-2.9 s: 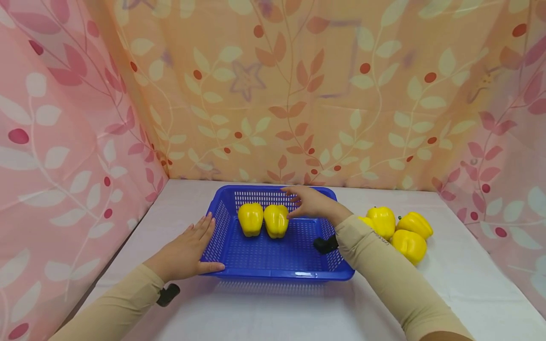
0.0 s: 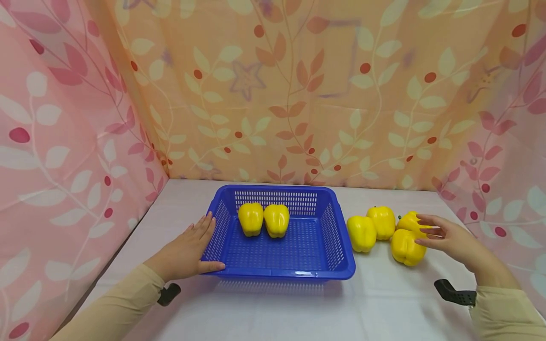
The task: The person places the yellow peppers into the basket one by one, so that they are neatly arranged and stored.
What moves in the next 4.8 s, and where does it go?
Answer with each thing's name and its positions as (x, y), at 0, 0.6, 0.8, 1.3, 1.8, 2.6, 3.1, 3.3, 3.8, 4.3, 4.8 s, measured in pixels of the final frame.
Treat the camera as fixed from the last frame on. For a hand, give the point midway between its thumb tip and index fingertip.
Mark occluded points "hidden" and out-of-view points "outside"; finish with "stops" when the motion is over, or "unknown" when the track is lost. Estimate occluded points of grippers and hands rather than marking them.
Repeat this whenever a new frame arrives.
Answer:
yellow bell pepper: (408, 247) (408, 247) (408, 247) (408, 247) (407, 248) (407, 247) (407, 247) (407, 244) (407, 232) (394, 218) (371, 205)
right hand: (417, 228) (421, 239) (420, 241) (415, 246) (410, 248) (412, 249) (414, 249) (414, 246) (413, 232) (399, 218) (376, 205)

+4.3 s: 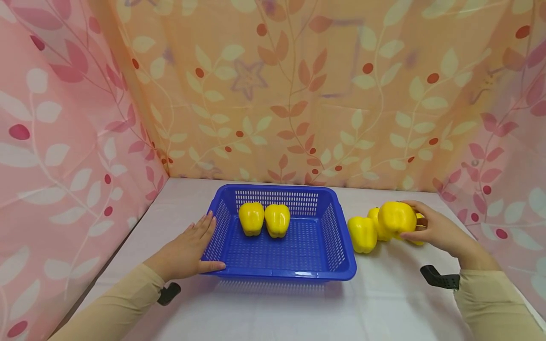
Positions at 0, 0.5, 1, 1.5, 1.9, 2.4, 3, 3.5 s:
yellow bell pepper: (398, 219) (375, 206) (355, 200) (334, 199) (319, 200) (310, 201) (303, 206) (301, 208)
right hand: (401, 219) (377, 206) (356, 199) (336, 199) (318, 199) (310, 202) (303, 206) (300, 210)

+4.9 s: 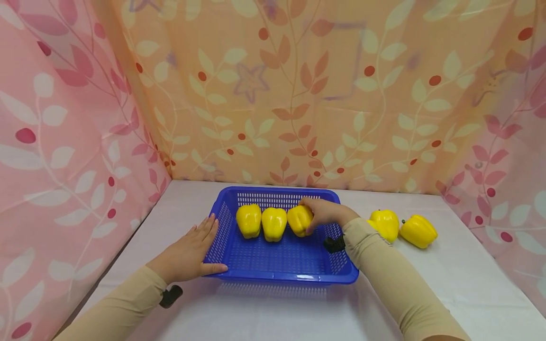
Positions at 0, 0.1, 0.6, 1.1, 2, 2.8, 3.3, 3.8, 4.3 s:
right hand: (301, 220) (300, 222) (300, 225) (300, 221) (301, 214) (307, 205) (322, 198) (345, 198) (358, 208)

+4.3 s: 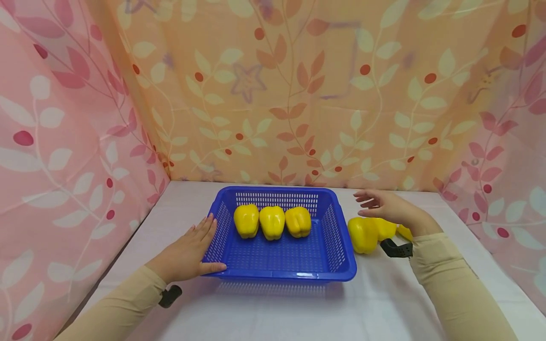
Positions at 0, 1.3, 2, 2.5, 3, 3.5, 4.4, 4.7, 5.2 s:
yellow bell pepper: (363, 235) (363, 235) (360, 238) (361, 238) (364, 238) (366, 231) (369, 216) (366, 212) (358, 205)
right hand: (356, 206) (367, 228) (363, 238) (365, 238) (368, 237) (372, 230) (377, 215) (373, 211) (362, 204)

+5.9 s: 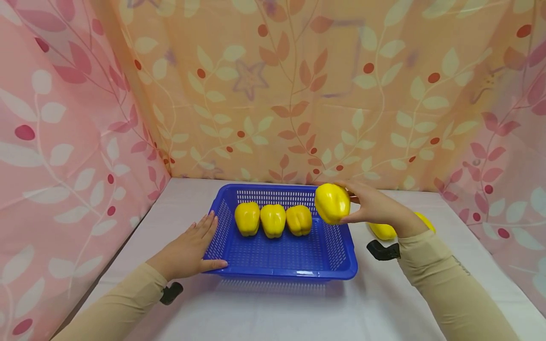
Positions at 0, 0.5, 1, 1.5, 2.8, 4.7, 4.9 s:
yellow bell pepper: (333, 204) (311, 204) (293, 209) (275, 215) (250, 232) (250, 243) (250, 246)
right hand: (332, 202) (313, 204) (295, 207) (278, 213) (250, 230) (250, 240) (250, 242)

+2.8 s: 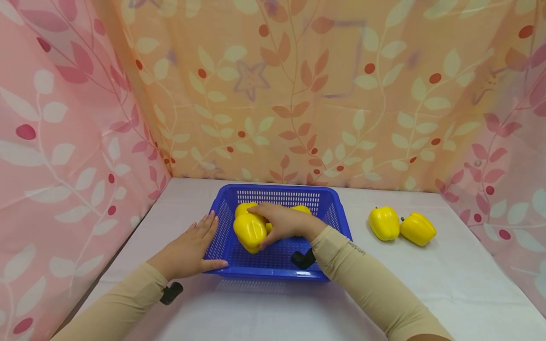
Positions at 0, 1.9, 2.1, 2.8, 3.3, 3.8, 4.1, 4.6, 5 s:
yellow bell pepper: (250, 232) (251, 243) (250, 246) (251, 249) (247, 250) stops
right hand: (250, 230) (250, 240) (250, 243) (251, 248) (250, 246) (249, 245) (248, 244) (249, 239) (254, 230)

